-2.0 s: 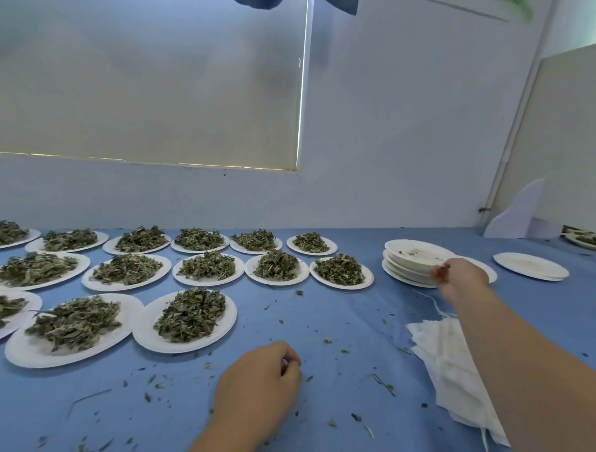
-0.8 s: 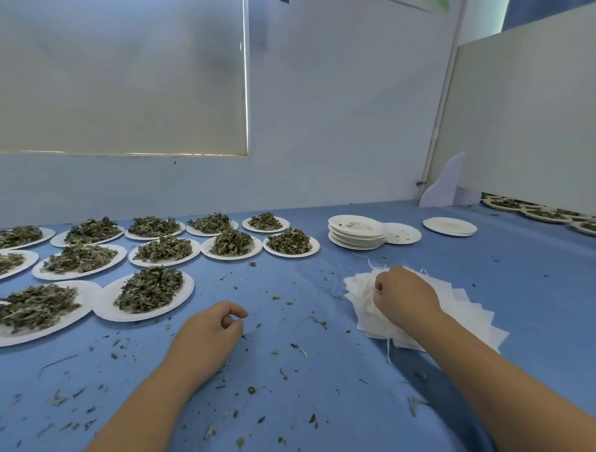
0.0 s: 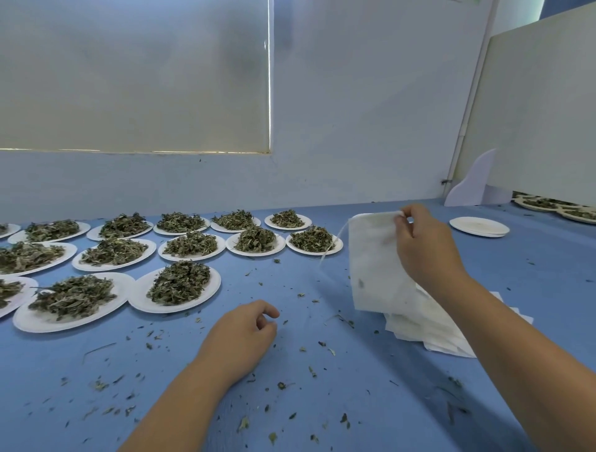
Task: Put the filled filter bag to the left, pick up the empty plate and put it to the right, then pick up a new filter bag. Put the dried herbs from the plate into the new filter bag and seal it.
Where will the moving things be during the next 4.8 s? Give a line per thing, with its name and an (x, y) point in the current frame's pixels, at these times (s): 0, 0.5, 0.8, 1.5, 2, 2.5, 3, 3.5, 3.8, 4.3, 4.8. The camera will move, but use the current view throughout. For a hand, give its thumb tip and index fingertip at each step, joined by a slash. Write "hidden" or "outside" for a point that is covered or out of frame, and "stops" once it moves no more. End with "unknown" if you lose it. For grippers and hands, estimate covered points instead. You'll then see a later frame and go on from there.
white drawstring filter bag: (380, 264) (364, 248) (300, 290) (288, 329) (299, 319) (311, 312) (312, 312) (314, 311) (313, 310) (250, 249) (234, 308)
paper plate of dried herbs: (175, 288) (175, 288) (175, 288) (175, 288) (181, 286) (184, 311) (227, 392) (231, 394) stops
left hand: (272, 316)/(282, 314) (275, 315)/(284, 313) (227, 296)/(238, 300) (150, 307)/(145, 313) (154, 307)/(149, 313) (142, 339)/(136, 344) (159, 408)/(147, 426) (165, 370)/(148, 396) (166, 307)/(170, 321) (162, 281)/(153, 253) (199, 312)/(205, 299)
right hand: (400, 213)/(396, 220) (391, 207)/(383, 209) (312, 245)/(306, 251) (293, 275)/(289, 278) (314, 266)/(311, 265) (329, 272)/(325, 267) (327, 275)/(323, 271) (319, 278)/(316, 282) (308, 278)/(307, 284) (251, 244)/(240, 249) (245, 292)/(217, 292)

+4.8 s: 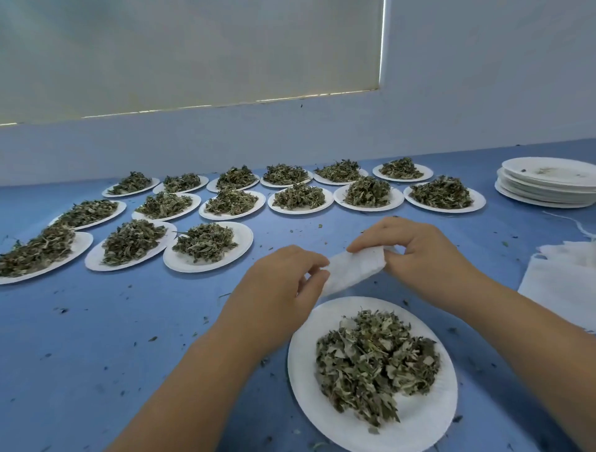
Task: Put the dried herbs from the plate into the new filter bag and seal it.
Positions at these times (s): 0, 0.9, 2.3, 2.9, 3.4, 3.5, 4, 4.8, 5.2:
white drawstring filter bag: (352, 268) (343, 262) (336, 272) (332, 266) (335, 266) (335, 264) (329, 274) (335, 280) (341, 282)
clump of dried herbs: hidden hidden hidden hidden hidden (390, 328) (390, 328) (388, 318) (386, 288)
left hand: (327, 271)/(330, 257) (342, 272)/(328, 282) (311, 270)/(313, 269) (304, 248)/(306, 244) (318, 254)/(326, 252) (309, 250)/(315, 250) (304, 259)/(308, 261) (312, 264)/(318, 270) (318, 267)/(322, 274)
right hand: (375, 252)/(347, 251) (351, 254)/(350, 210) (349, 274)/(334, 244) (346, 275)/(337, 247) (342, 264)/(337, 241) (353, 266)/(356, 254) (357, 347)/(344, 321) (369, 328)/(357, 324) (373, 301)/(358, 291)

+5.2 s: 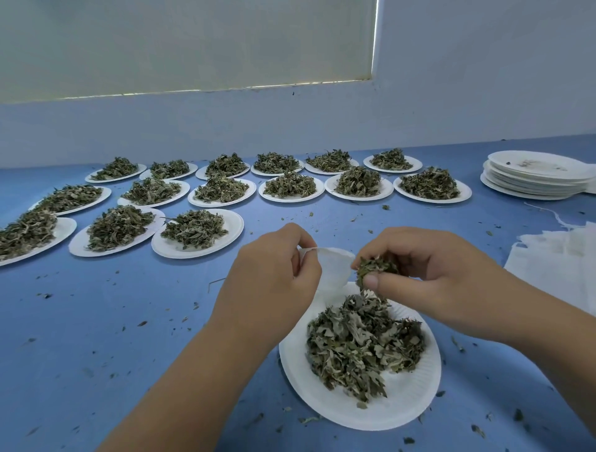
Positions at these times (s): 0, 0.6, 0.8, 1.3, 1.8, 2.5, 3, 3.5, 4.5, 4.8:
white drawstring filter bag: (332, 266) (340, 262) (337, 265) (338, 263) (335, 251) (305, 240) (319, 254) (321, 257) (339, 272) (342, 272)
clump of dried herbs: (376, 270) (359, 268) (351, 263) (343, 267) (322, 258) (294, 246) (307, 261) (309, 264) hidden hidden
clump of dried herbs: hidden hidden hidden hidden hidden (352, 329) (345, 331) (360, 316) (356, 271) (362, 277)
left hand: (310, 251)/(314, 258) (336, 254)/(337, 262) (332, 250)/(335, 259) (324, 247)/(329, 256) (325, 246)/(335, 253) (278, 221)/(285, 221) (295, 233)/(301, 236) (297, 235)/(303, 240) (327, 252)/(334, 261) (334, 255)/(344, 266)
right hand: (363, 283)/(349, 273) (341, 284)/(348, 263) (345, 279)/(348, 264) (348, 277)/(351, 260) (336, 279)/(320, 283) (325, 362)/(309, 297) (322, 330)/(314, 320) (334, 312)/(319, 313) (345, 280)/(349, 272) (343, 286)/(337, 282)

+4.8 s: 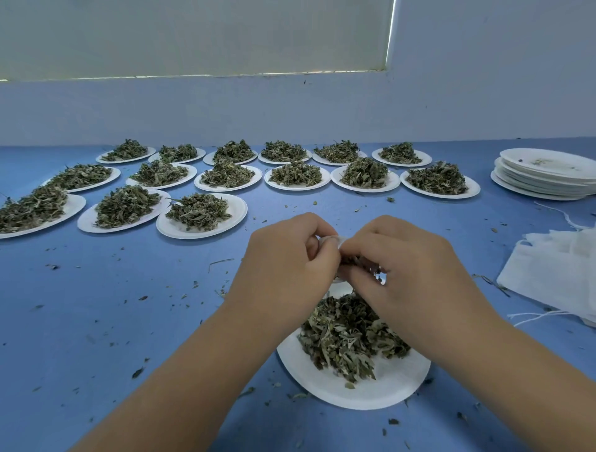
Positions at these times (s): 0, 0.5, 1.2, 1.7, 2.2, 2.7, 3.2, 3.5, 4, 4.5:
white drawstring filter bag: (339, 256) (336, 259) (325, 255) (338, 265) (343, 267) (338, 252) (340, 261) (340, 263) (327, 243) (331, 246)
clump of dried herbs: (359, 263) (345, 268) (341, 246) (352, 260) (352, 254) (332, 252) (326, 248) (322, 246) (316, 243) (320, 246)
left hand: (332, 240)/(341, 250) (329, 242)/(338, 250) (311, 227)/(317, 236) (327, 237)/(334, 247) (335, 238)/(344, 245) (319, 227)/(330, 234) (325, 229)/(337, 237) (327, 230)/(339, 236) (302, 216)/(313, 219) (309, 220)/(319, 222)
right hand: (339, 271)/(333, 266) (346, 265)/(334, 264) (329, 271)/(346, 212) (343, 271)/(334, 255) (345, 264)/(346, 253) (363, 256)/(335, 250) (367, 269)/(325, 254) (358, 271)/(321, 261) (402, 354)/(368, 301) (373, 362)/(349, 328)

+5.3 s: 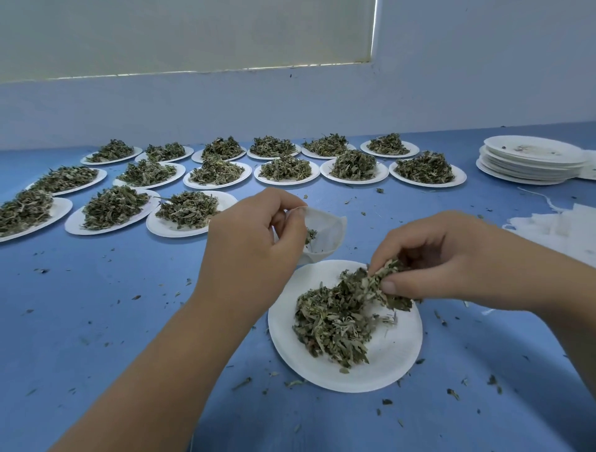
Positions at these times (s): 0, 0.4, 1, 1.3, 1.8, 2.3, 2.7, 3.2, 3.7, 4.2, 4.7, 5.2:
white drawstring filter bag: (322, 235) (331, 240) (329, 241) (338, 246) (347, 253) (346, 255) (346, 266) (349, 256) (333, 248) (345, 260) (343, 248) (317, 233)
clump of dried herbs: (386, 285) (355, 269) (354, 244) (354, 248) (358, 247) (358, 254) (348, 268) (352, 254) (333, 250) (345, 260) (330, 245) (315, 230)
left hand: (299, 209)/(307, 211) (310, 216)/(316, 220) (318, 222)/(325, 227) (325, 227)/(333, 230) (339, 234)/(346, 236) (339, 236)/(351, 240) (337, 238)/(352, 243) (330, 228)/(346, 233) (318, 220)/(333, 224) (337, 232)/(353, 234) (336, 220)/(350, 226) (294, 201)/(308, 207)
right hand: (377, 289)/(367, 279) (350, 280)/(350, 261) (352, 243)/(352, 233) (355, 252)/(347, 249) (347, 260)/(352, 231) (341, 263)/(343, 251) (353, 254)/(347, 255) (371, 234)/(355, 238) (354, 257)/(326, 248) (350, 254)/(347, 253) (336, 264)/(331, 278) (358, 245)/(355, 228)

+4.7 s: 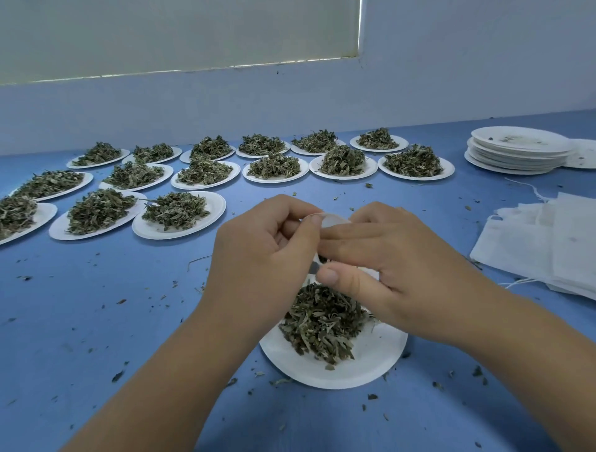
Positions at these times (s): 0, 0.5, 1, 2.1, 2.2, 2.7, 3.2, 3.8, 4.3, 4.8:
white drawstring filter bag: (324, 244) (298, 230) (293, 229) (304, 235) (305, 238) (326, 254) (332, 254) (329, 259) (337, 264) (317, 248)
clump of dried herbs: (312, 241) (296, 227) (288, 232) (295, 239) (298, 242) hidden hidden hidden hidden hidden
clump of dried herbs: hidden (318, 337) (316, 334) (340, 266) (344, 249) (336, 248) (339, 248) (330, 261) (339, 248) (329, 238)
left hand: (317, 217)/(331, 222) (274, 198)/(288, 204) (270, 200)/(279, 203) (281, 205)/(291, 210) (286, 208)/(293, 212) (316, 226)/(322, 230) (324, 234)/(335, 238) (321, 229)/(336, 236) (328, 233)/(342, 238) (302, 211)/(314, 219)
right hand: (315, 261)/(315, 275) (338, 241)/(335, 224) (301, 351)/(265, 306) (331, 264)/(323, 253) (341, 246)/(332, 233) (332, 254)/(337, 243) (335, 253)/(337, 238) (330, 249)/(309, 248) (333, 256)/(338, 236) (311, 265)/(331, 201)

